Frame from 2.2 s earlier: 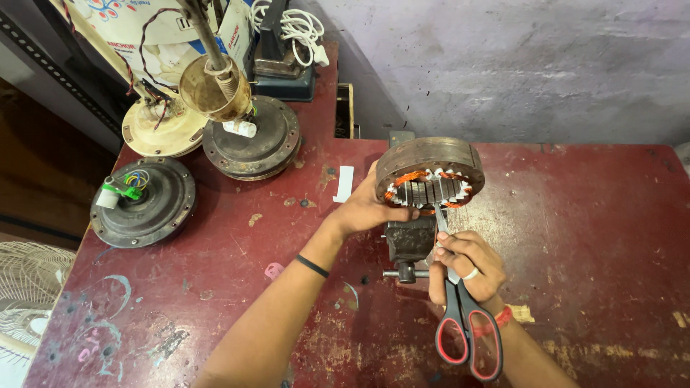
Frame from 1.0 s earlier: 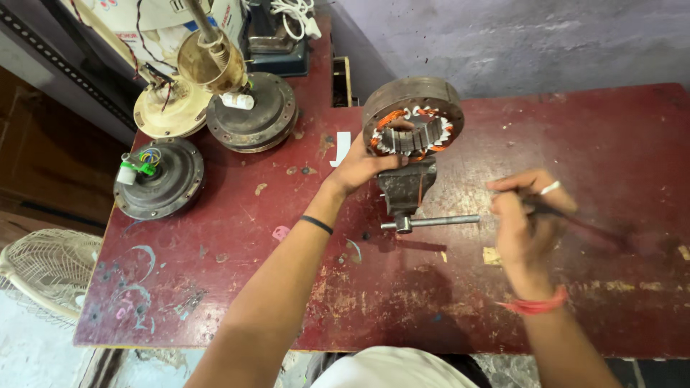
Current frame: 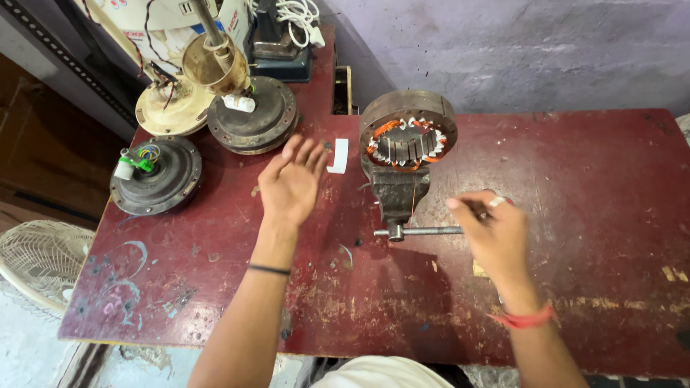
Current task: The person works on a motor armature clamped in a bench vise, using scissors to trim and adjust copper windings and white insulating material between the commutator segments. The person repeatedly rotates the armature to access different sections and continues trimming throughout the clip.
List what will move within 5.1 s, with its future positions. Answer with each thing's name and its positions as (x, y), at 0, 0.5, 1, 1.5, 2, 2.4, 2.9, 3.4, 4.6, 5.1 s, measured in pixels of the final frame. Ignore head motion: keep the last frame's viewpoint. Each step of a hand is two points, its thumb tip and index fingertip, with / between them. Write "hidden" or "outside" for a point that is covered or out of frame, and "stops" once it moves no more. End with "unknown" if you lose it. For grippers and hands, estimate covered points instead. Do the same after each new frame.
red and black handled scissors: (505, 231) (488, 229) stops
thin copper wire strand: (414, 197) (413, 185) (416, 217) (417, 187) (418, 213) (418, 244) (421, 260) (413, 183) (387, 155) (412, 169)
left hand: (287, 153)/(293, 145) (400, 178)/(389, 140) (402, 172)/(387, 137) (403, 171)/(390, 139) (401, 173)/(389, 139) (396, 182)/(363, 131) (410, 219)/(414, 206) (405, 197)/(400, 188) (378, 93)/(405, 113) (365, 105)/(389, 117)
right hand: (452, 206)/(454, 201) (414, 189)/(417, 189) (418, 263)/(411, 267) (428, 194)/(431, 185) (421, 270)/(424, 274) (425, 320)/(424, 324) (420, 331)/(432, 342) (429, 190)/(438, 187) (406, 146)/(416, 146) (398, 187)/(401, 178)

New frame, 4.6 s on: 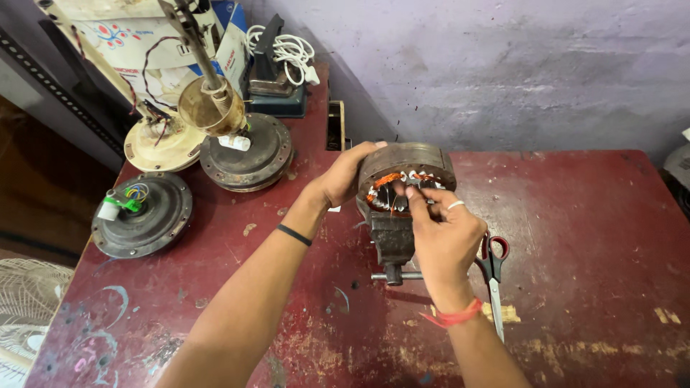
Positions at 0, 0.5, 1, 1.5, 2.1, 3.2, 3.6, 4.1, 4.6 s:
thin copper wire strand: (392, 205) (417, 217) (417, 218) (414, 219) (417, 212) (412, 246) stops
left hand: (381, 142)/(408, 160) (367, 150)/(390, 161) (358, 205)/(385, 184) (401, 222)/(396, 176) (404, 225)/(393, 172) (401, 218)/(392, 171) (401, 218)/(389, 170) stops
right hand: (411, 195)/(421, 194) (403, 233)/(405, 224) (403, 232)/(404, 220) (414, 227)/(418, 220) (417, 212)/(419, 221) (415, 213)/(428, 152) (410, 212)/(413, 171) (412, 217)/(415, 172) (410, 212)/(432, 165)

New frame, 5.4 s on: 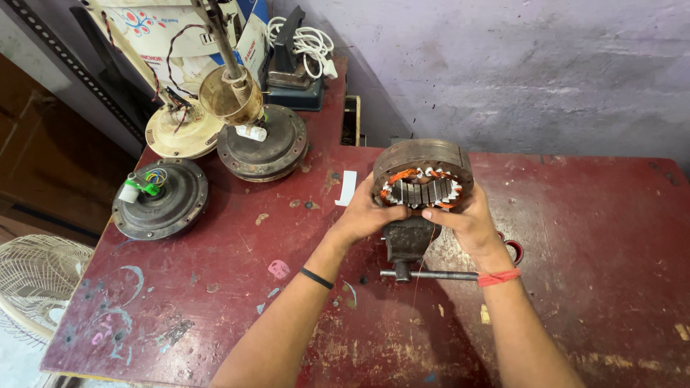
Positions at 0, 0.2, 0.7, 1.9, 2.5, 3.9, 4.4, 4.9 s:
thin copper wire strand: (425, 253) (425, 253) (431, 230) (417, 261) stops
right hand: (426, 214)/(431, 174) (426, 214)/(436, 170) (424, 241)/(436, 237) (426, 214)/(435, 168) (424, 221)/(431, 179) (419, 217)/(453, 165) (421, 209)/(433, 182) (420, 213)/(432, 179)

